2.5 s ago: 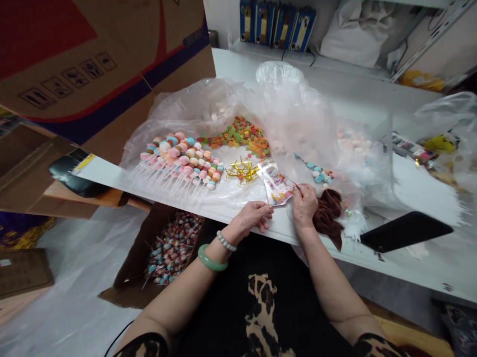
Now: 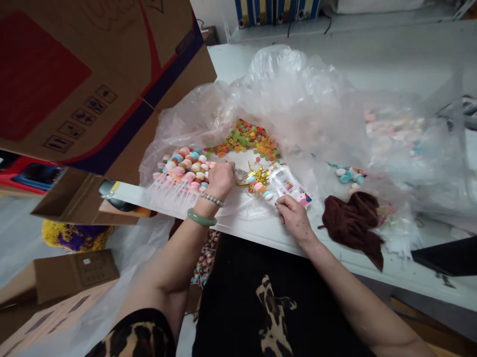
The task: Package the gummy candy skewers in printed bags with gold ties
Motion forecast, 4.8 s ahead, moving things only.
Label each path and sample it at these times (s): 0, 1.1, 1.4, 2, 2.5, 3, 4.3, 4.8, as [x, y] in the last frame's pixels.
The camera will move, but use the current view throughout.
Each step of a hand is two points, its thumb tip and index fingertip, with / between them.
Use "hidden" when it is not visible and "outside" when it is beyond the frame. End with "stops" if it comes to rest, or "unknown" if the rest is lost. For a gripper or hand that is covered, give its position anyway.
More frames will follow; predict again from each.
printed clear candy bag: [236, 176] [218, 222] [228, 217] [239, 217] [249, 230] [333, 238] [260, 224] [245, 211]
pastel gummy candy skewer: [261, 189] [241, 219] [246, 216] [251, 218] [388, 223] [391, 221] [276, 204] [267, 190]
left hand: [230, 172]/[233, 174] [227, 208]/[229, 202] [235, 208]/[234, 203] [240, 201]/[237, 197] [251, 207]/[265, 212] [340, 246]/[334, 225] [262, 216]/[260, 216] [245, 205]/[247, 209]
right hand: [277, 206]/[277, 210] [262, 232]/[258, 235] [259, 229]/[258, 233] [268, 232]/[264, 237] [351, 234]/[352, 229] [360, 239]/[362, 240] [272, 227]/[281, 227] [274, 212]/[280, 221]

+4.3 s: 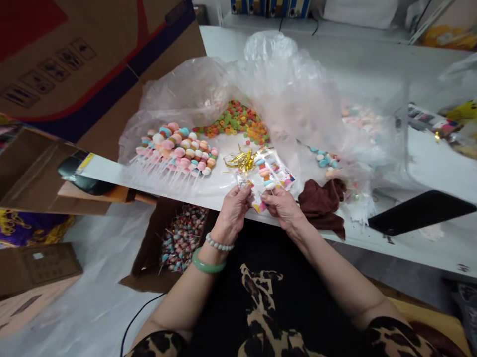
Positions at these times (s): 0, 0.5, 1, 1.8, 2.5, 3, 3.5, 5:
printed clear candy bag: [250, 194] [236, 185] [228, 178] [230, 181] [235, 184] [243, 184] [236, 187] [224, 187]
pastel gummy candy skewer: [265, 176] [258, 164] [257, 193] [260, 190] [252, 197] [248, 190] [241, 192] [229, 189]
left hand: [253, 185]/[251, 188] [236, 180]/[237, 184] [221, 179]/[227, 177] [222, 180]/[227, 179] [237, 183]/[241, 182] [247, 185]/[249, 184] [238, 181]/[239, 181] [229, 178]/[228, 181]
right hand: [261, 196]/[269, 197] [263, 185]/[268, 194] [271, 207]/[263, 201] [275, 204]/[270, 197] [265, 211]/[265, 219] [255, 202]/[256, 209] [255, 203]/[253, 207] [255, 205]/[254, 211]

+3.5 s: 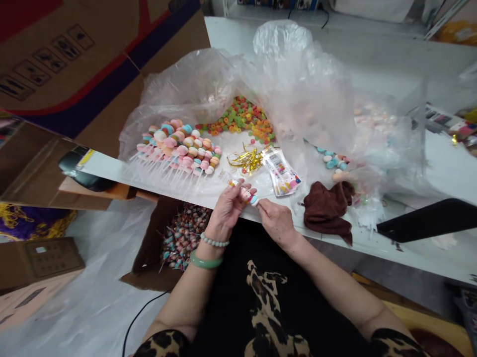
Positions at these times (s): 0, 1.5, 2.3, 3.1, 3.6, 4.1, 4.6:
printed clear candy bag: [240, 188] [228, 189] [239, 187] [245, 184] [225, 184] [222, 183] [206, 182]
pastel gummy candy skewer: [245, 193] [232, 190] [241, 188] [245, 186] [227, 186] [223, 185] [206, 184]
left hand: [242, 183]/[243, 182] [233, 180]/[232, 182] [260, 192]/[256, 202] [259, 195]/[263, 196] [246, 188]/[251, 187] [227, 201]/[233, 212] [207, 194]/[206, 204]
right hand: [259, 206]/[257, 210] [259, 208]/[258, 214] [267, 200]/[261, 203] [248, 197]/[256, 209] [242, 196]/[242, 202] [216, 189]/[220, 186] [233, 174]/[231, 179]

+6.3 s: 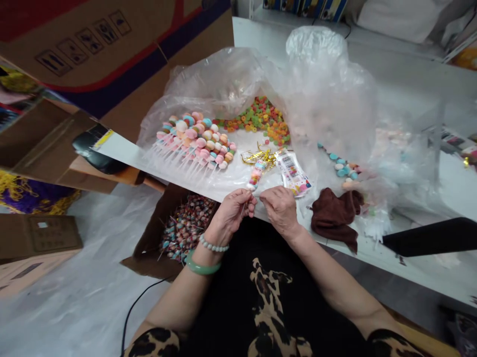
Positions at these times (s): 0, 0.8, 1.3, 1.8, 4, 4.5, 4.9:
printed clear candy bag: [256, 177] [269, 181] [271, 184] [292, 252] hidden hidden hidden
pastel gummy candy skewer: [255, 178] [268, 182] [270, 185] [290, 251] hidden hidden hidden
gold twist tie: [255, 196] [259, 194] [257, 196] [265, 236] hidden hidden hidden
left hand: [255, 194]/[250, 199] [264, 197]/[259, 202] [262, 195]/[259, 203] [268, 236]/[260, 239] unknown
right hand: [261, 198]/[258, 202] [263, 197]/[256, 194] [259, 201]/[260, 190] unknown

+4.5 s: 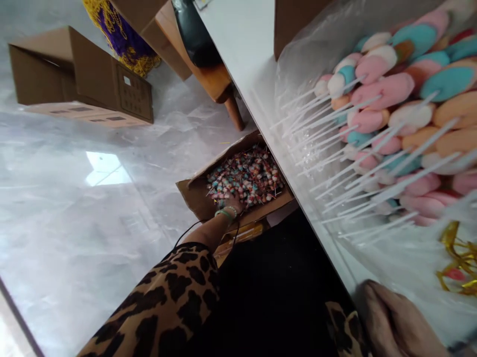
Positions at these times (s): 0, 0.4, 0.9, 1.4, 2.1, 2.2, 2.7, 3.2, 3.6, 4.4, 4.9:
printed clear candy bag: hidden hidden outside outside outside outside [334, 282] [364, 318] [464, 354] [427, 301] outside
pastel gummy candy skewer: hidden hidden hidden hidden hidden hidden [457, 242] outside outside outside outside

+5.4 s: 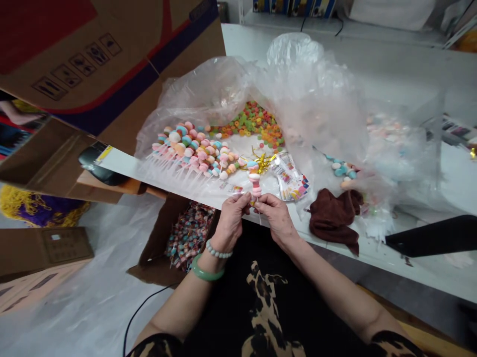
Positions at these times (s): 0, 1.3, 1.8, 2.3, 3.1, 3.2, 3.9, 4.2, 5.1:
printed clear candy bag: [240, 194] [229, 182] [229, 187] [228, 187] [231, 188] [229, 185] [229, 189] stops
pastel gummy candy skewer: [255, 179] [255, 200] [251, 203] [251, 201] [245, 201] stops
left hand: [253, 192]/[250, 201] [226, 180]/[228, 181] [232, 186]/[236, 187] [238, 190]/[242, 194] [235, 190]/[239, 195] [237, 190]/[241, 198] [235, 190]/[240, 194] [240, 192]/[243, 197] [236, 190]/[240, 193]
right hand: [256, 205]/[259, 209] [274, 218]/[268, 222] [264, 218]/[265, 221] [272, 215]/[266, 220] [258, 220]/[260, 220] [257, 221]/[259, 221] [269, 211]/[261, 214] [272, 212]/[263, 212] [259, 217]/[260, 217]

